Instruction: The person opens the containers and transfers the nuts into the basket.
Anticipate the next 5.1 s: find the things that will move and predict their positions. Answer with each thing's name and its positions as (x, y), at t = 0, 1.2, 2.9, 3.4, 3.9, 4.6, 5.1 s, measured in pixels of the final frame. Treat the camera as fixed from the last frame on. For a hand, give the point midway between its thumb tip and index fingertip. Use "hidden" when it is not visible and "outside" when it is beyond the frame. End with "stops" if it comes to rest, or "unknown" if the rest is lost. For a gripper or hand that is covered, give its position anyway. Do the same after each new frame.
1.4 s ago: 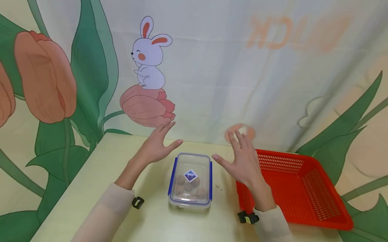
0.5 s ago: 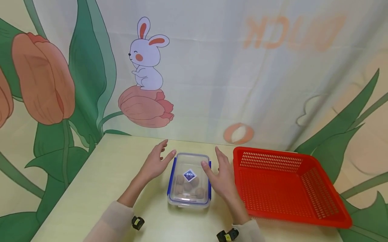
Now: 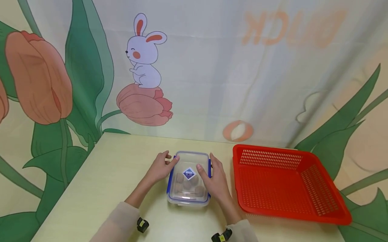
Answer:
left hand: (175, 152) (178, 159) stops
right hand: (204, 156) (206, 164) unknown

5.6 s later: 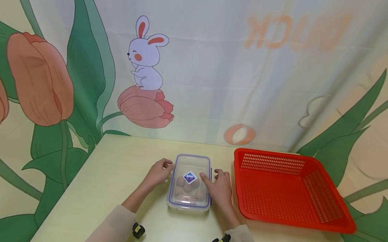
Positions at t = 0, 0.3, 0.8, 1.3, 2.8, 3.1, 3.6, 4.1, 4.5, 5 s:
clear plastic lid with blue rim: (190, 181) (190, 180) (190, 180) (190, 177) (169, 144) (165, 139) (155, 141) (143, 158) (135, 166) (131, 176)
left hand: (174, 161) (177, 165) (177, 168) (176, 166) (153, 132) (147, 130) (134, 131) (132, 147) (127, 155) (124, 163)
right hand: (207, 168) (207, 170) (207, 172) (207, 170) (189, 144) (184, 141) (180, 141) (168, 154) (160, 164) (154, 174)

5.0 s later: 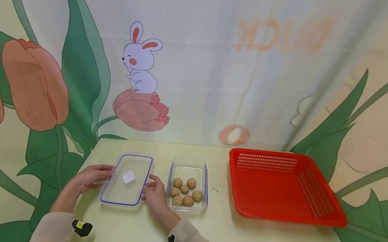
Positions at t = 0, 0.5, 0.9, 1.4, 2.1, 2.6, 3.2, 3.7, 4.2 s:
clear plastic lid with blue rim: (127, 179) (127, 186) stops
left hand: (120, 167) (120, 172) (119, 174) (119, 174) (124, 164) (164, 152) (175, 159) stops
right hand: (151, 176) (151, 182) (151, 183) (150, 185) (146, 180) (175, 162) (187, 169) (190, 175) (189, 177)

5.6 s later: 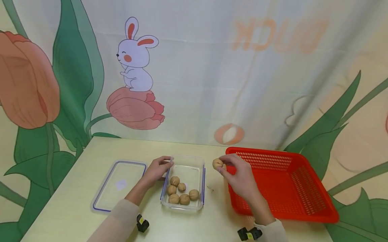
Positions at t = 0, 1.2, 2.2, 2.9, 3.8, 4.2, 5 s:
walnut: (218, 164) (236, 171) (237, 179) stops
right hand: (216, 161) (232, 166) (233, 164) (196, 161) (175, 172) (175, 177) (175, 178)

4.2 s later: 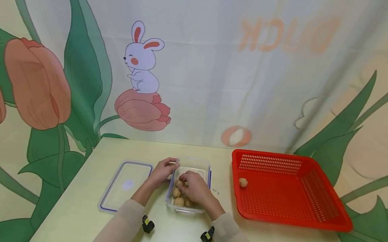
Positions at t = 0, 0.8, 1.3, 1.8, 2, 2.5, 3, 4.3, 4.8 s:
walnut: (179, 183) (180, 184) (181, 183) (182, 179) (187, 175) (220, 169) (245, 174) (244, 182) (246, 193)
right hand: (180, 178) (181, 179) (181, 178) (182, 174) (187, 171) (218, 166) (241, 170) (240, 178) (242, 175)

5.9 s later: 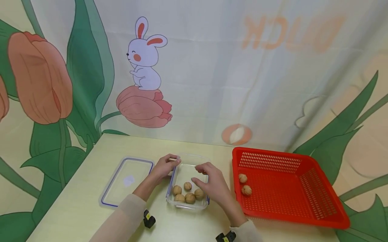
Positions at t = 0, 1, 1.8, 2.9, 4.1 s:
small walnut: (187, 186) (187, 186) (187, 186) (211, 173) (253, 173)
right hand: (194, 170) (185, 181) (189, 180) (209, 170) (248, 169)

